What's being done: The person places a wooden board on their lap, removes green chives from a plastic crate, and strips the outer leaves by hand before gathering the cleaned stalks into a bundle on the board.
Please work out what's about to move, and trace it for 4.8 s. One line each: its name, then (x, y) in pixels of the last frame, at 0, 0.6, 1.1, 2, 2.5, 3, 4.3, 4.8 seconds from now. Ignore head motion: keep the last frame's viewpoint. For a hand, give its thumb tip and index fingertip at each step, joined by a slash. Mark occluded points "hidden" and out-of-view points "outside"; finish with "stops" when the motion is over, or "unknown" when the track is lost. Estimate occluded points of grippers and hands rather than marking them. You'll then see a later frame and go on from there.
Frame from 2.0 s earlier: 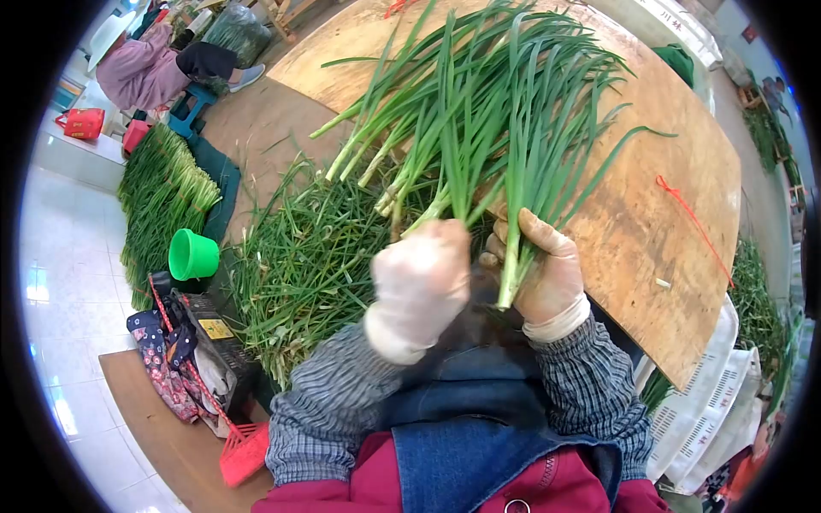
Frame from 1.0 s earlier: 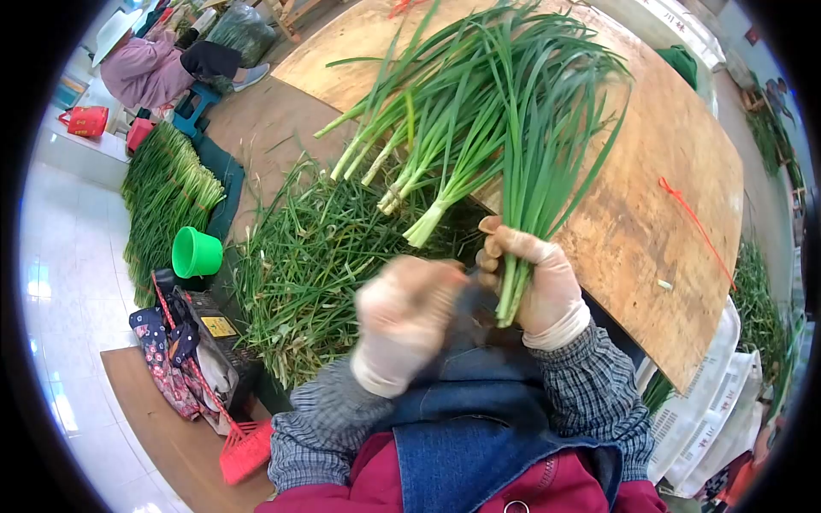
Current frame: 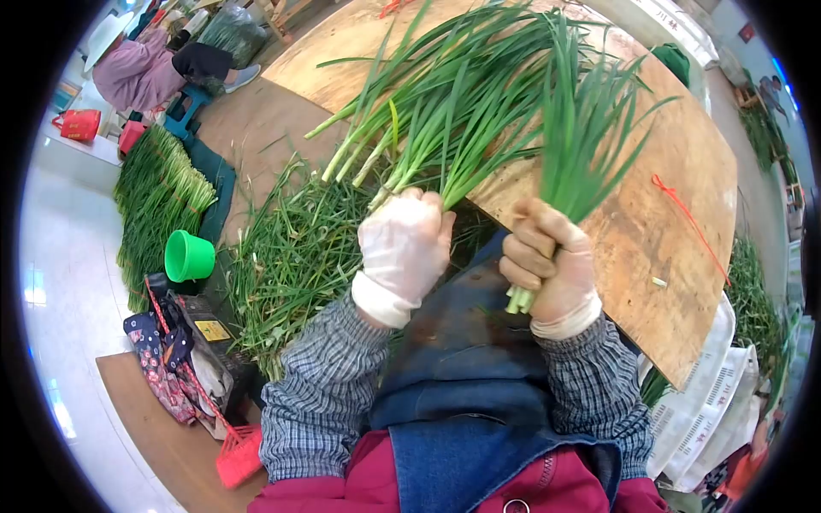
bunch of trimmed green chives: (575, 173) (538, 181) (526, 186) (530, 189) (529, 194) (530, 197) (638, 179) (581, 162)
small clump of chive stalks: (477, 160) (491, 192) (483, 199) (488, 207) (483, 213) (472, 215) hidden hidden
left hand: (450, 215)/(432, 211) (449, 237)/(446, 231) (360, 291)/(348, 276) (459, 286)/(462, 274) (458, 295)/(463, 288) (409, 205)/(415, 191) (389, 262)/(393, 250) (409, 208)/(398, 175)
right hand: (540, 207)/(526, 210) (482, 217)/(479, 220) (483, 223)/(472, 220) (483, 234)/(486, 240) (485, 236)/(486, 237) (495, 242)/(489, 248) (626, 225)/(571, 195) (574, 208)/(536, 198)

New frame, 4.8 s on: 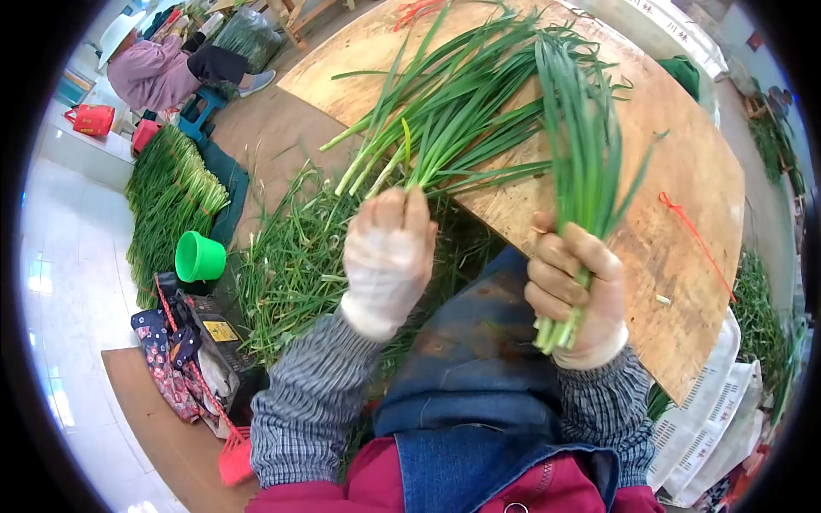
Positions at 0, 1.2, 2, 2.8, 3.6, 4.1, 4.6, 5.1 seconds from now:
bunch of trimmed green chives: (586, 186) (604, 207) (611, 200) (613, 207) (580, 194) (577, 194) (568, 199) (568, 206)
left hand: (420, 224)/(410, 193) (372, 271)/(363, 257) (378, 267)/(389, 251) (252, 333)/(244, 318) (502, 275)/(495, 272) (343, 308)/(348, 307) (477, 310)/(506, 282) (460, 304)/(486, 288)
right hand: (579, 230)/(542, 220) (598, 259)/(558, 227) (578, 248)/(559, 232) (584, 246)/(565, 232) (523, 240)/(516, 251) (528, 239)/(511, 234) (520, 258)/(511, 263) (529, 254)/(516, 258)

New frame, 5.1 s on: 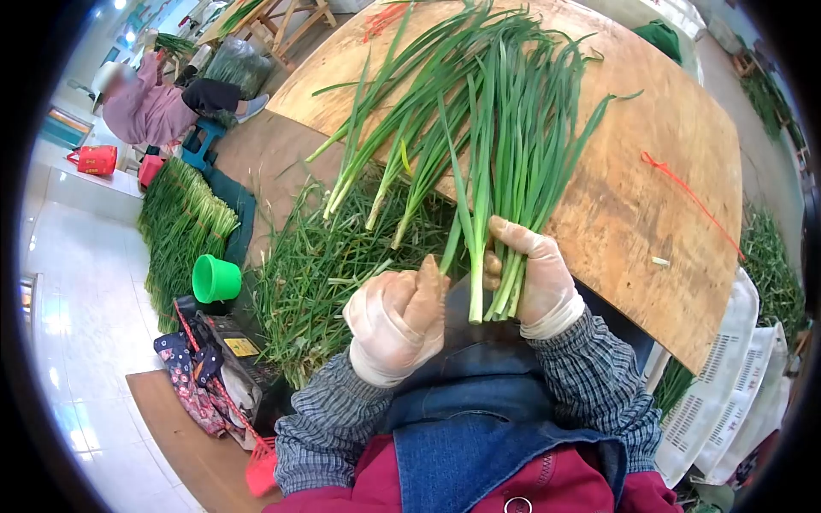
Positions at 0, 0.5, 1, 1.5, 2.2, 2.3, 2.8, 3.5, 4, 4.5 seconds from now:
bunch of trimmed green chives: (526, 173) (518, 165) (577, 139) (526, 170) (523, 165) (530, 165) (535, 160) (530, 170) (539, 158) (542, 154)
pair of chive stalks: hidden (362, 149) (362, 149) (362, 149) (362, 149) (362, 149) (362, 149) (362, 149) (362, 149) (389, 126)
single chive stalk: (402, 147) (402, 147) (402, 147) (402, 147) (402, 147) (402, 147) (483, 172) (494, 197) hidden hidden
single chive stalk: (427, 167) (427, 167) (448, 149) (487, 184) (493, 189) hidden hidden hidden hidden hidden
left hand: (431, 279)/(443, 256) (316, 345)/(320, 327) (414, 229)/(423, 228) (455, 276)/(453, 265) (432, 262)/(416, 243) (385, 231)/(368, 221) (456, 262)/(451, 245) (475, 254)/(475, 252) (332, 325)/(340, 339) (373, 201)/(385, 206)
right hand: (494, 225)/(484, 231) (500, 236)/(491, 237) (562, 201)/(539, 197) (483, 233)/(483, 235) (497, 239)/(485, 230) (503, 238)/(489, 225) (498, 220)/(489, 218) (503, 223)/(495, 227) (519, 213)/(503, 211) (531, 211)/(511, 204)

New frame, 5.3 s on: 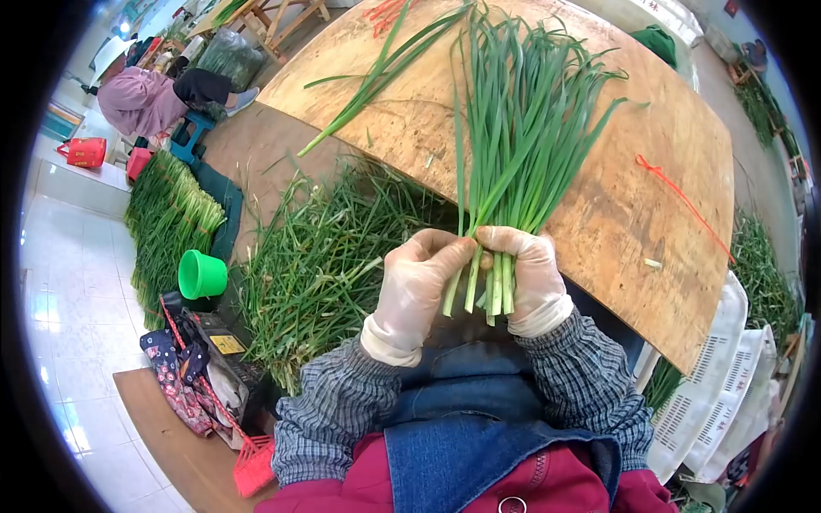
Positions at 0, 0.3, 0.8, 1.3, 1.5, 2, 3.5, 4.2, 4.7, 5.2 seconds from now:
bunch of trimmed green chives: (520, 167) (514, 168) (520, 157) (536, 145) (540, 146) (538, 162) (691, 86) (341, 281) (579, 81) (536, 168)
single chive stalk: (366, 92) (366, 92) (366, 92) (350, 78) (429, 121) hidden hidden hidden hidden hidden
left hand: (463, 241)/(465, 242) (472, 238)/(470, 242) (370, 173)/(364, 170) (308, 167)/(326, 163) (391, 199)/(396, 184) (495, 209)/(497, 196) (336, 237)/(339, 236) (453, 382)/(463, 349) (468, 268)/(476, 240) (564, 122)/(516, 124)
right hand: (486, 231)/(479, 238) (486, 226)/(481, 227) (512, 224)/(493, 219) (532, 213)/(510, 202) (525, 220)/(508, 213) (514, 238)/(505, 230) (694, 173)/(671, 153) (488, 477)/(457, 403) (596, 137)/(564, 120) (495, 277)/(468, 239)

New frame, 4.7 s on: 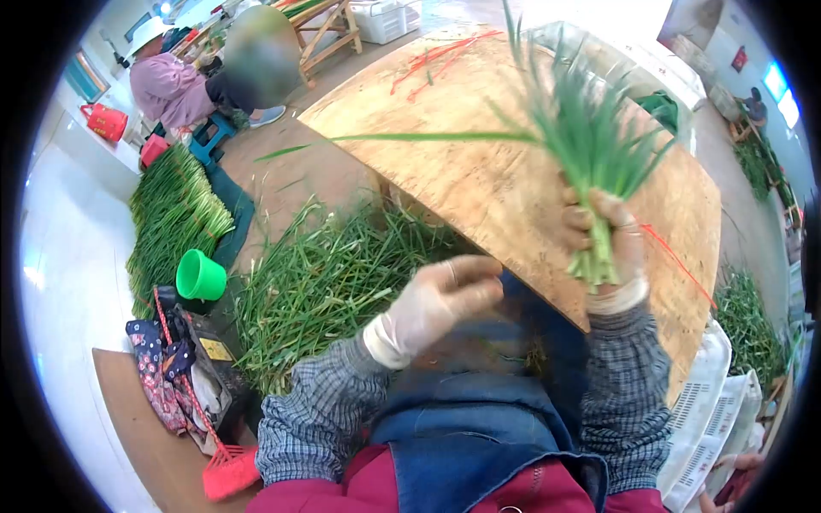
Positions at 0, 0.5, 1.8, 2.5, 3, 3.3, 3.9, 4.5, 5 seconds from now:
bunch of trimmed green chives: (593, 154) (553, 218) (667, 148) (722, 206) (708, 260) (689, 259) (684, 243) stops
left hand: (493, 292)/(498, 272) (579, 184)/(541, 182) (665, 181)/(649, 107) (735, 207)/(728, 191) (723, 255)/(712, 256) (701, 243)/(688, 240) (661, 246)/(663, 241) (684, 300)/(699, 294) (622, 445)/(637, 435)
right hand: (601, 196)/(578, 183) (521, 294)/(498, 267) (697, 130)/(667, 107) (739, 167)/(730, 162) (720, 231)/(711, 237) (705, 232)/(698, 241) (695, 247)/(702, 248) (747, 313)/(743, 309) (635, 488)/(633, 485)

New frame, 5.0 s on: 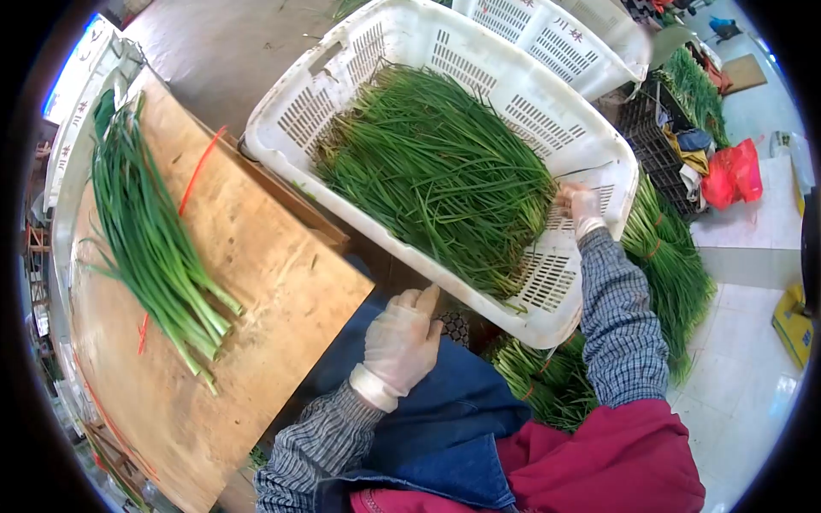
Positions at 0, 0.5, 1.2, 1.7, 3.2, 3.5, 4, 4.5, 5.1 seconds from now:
bunch of untrimmed green chives: hidden hidden hidden (528, 156) hidden outside outside hidden hidden
left hand: (438, 325)/(433, 286) (447, 289)/(442, 247) stops
right hand: (564, 186)/(559, 183) (558, 191)/(561, 178) (536, 195)/(542, 184) (558, 183)/(560, 178) outside outside outside unknown

